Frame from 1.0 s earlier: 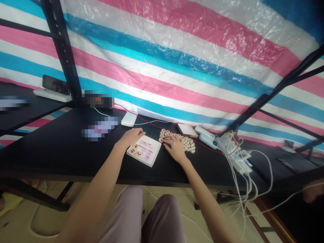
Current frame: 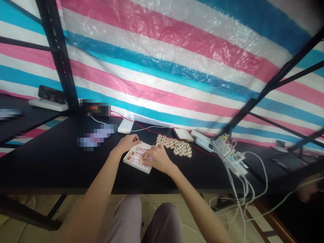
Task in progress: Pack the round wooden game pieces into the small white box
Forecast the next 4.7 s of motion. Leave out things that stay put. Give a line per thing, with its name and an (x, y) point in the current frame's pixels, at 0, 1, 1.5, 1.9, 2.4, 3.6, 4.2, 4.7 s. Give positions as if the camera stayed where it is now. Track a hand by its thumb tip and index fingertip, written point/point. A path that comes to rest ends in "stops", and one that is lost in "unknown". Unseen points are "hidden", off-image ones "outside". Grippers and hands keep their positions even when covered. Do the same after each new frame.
small white box: (138, 159) (142, 156) (137, 157) (139, 155) (143, 154) stops
round wooden game piece: (132, 153) (132, 153) (134, 151) (144, 151) (169, 149) hidden hidden hidden
round wooden game piece: (129, 158) (129, 158) (129, 158) (129, 158) (129, 158) (154, 150) (173, 152) hidden
right hand: (144, 161)/(147, 159) (156, 152)/(155, 146) (138, 156)/(134, 151) (145, 153)/(145, 149) (169, 151)/(169, 151) (153, 152)/(154, 152) (173, 151)/(175, 153) (168, 150)/(167, 151)

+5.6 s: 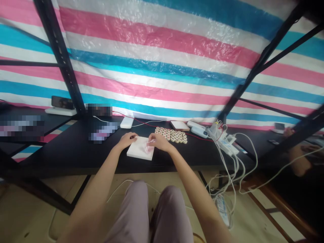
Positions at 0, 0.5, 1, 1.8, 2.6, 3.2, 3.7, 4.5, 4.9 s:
folded paper sheet with red grid: (146, 146) (174, 149) (169, 148) (166, 148) (166, 148) (166, 148) (166, 147) (168, 121) (141, 148)
left hand: (136, 139)/(138, 138) (134, 139)/(135, 138) (134, 138)/(135, 138) (132, 134)/(131, 130) (124, 131)/(126, 127) (124, 132)/(127, 130) (135, 137)/(134, 138) stops
right hand: (148, 144)/(149, 141) (171, 148)/(172, 147) (166, 149)/(161, 139) (176, 137)/(175, 122) (183, 144)/(180, 140) (167, 142)/(166, 138) (168, 149)/(165, 139) (172, 119)/(174, 119) (143, 142)/(145, 140)

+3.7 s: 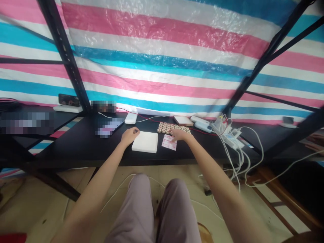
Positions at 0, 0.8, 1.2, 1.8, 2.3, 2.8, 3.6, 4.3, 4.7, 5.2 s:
folded paper sheet with red grid: (170, 142) (171, 114) (146, 141) (144, 143) (144, 143) (142, 145) stops
round wooden game piece: hidden (168, 138) hidden hidden hidden hidden (164, 137) (139, 136) stops
right hand: (172, 143)/(168, 134) (176, 113)/(177, 113) (147, 136)/(149, 135) (148, 142)/(149, 139) (147, 145)/(147, 138) (152, 134)/(152, 128) (163, 136)/(164, 135) (138, 138)/(140, 139) (165, 130)/(165, 130) (168, 138)/(168, 135)

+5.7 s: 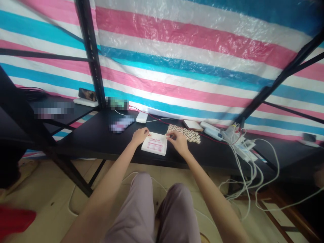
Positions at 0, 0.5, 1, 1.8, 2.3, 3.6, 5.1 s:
round wooden game piece: (167, 136) (153, 135) stops
round wooden game piece: hidden hidden (174, 136) (160, 140) (159, 137) stops
round wooden game piece: hidden hidden hidden hidden hidden (171, 135) (160, 133)
right hand: (167, 137)/(167, 137) (155, 136)/(155, 137) (174, 137)/(175, 133) (159, 138)/(161, 140) (160, 137)/(161, 139) (171, 137)/(171, 135) (158, 139)/(154, 136)

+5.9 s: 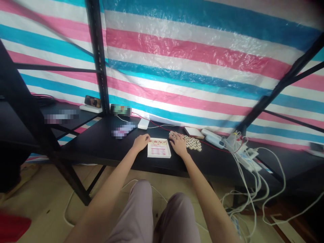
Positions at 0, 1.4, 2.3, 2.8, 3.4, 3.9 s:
round wooden game piece: hidden hidden (169, 142) (155, 145) stops
right hand: (171, 140)/(170, 137) (155, 142)/(152, 141) (169, 141)/(171, 143) (154, 147)/(156, 148) (161, 144)/(158, 140) (175, 146)/(172, 144)

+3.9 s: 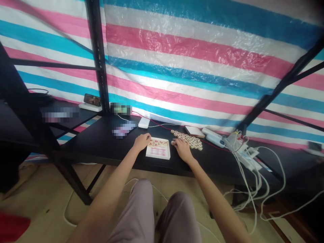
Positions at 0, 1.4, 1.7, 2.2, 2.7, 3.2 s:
round wooden game piece: hidden (180, 140) (179, 142) (168, 145) stops
right hand: (176, 145)/(173, 143) (180, 144)/(179, 139) (179, 143)/(179, 142) (167, 146)/(167, 145) (167, 145)/(167, 148) (184, 143)/(184, 140)

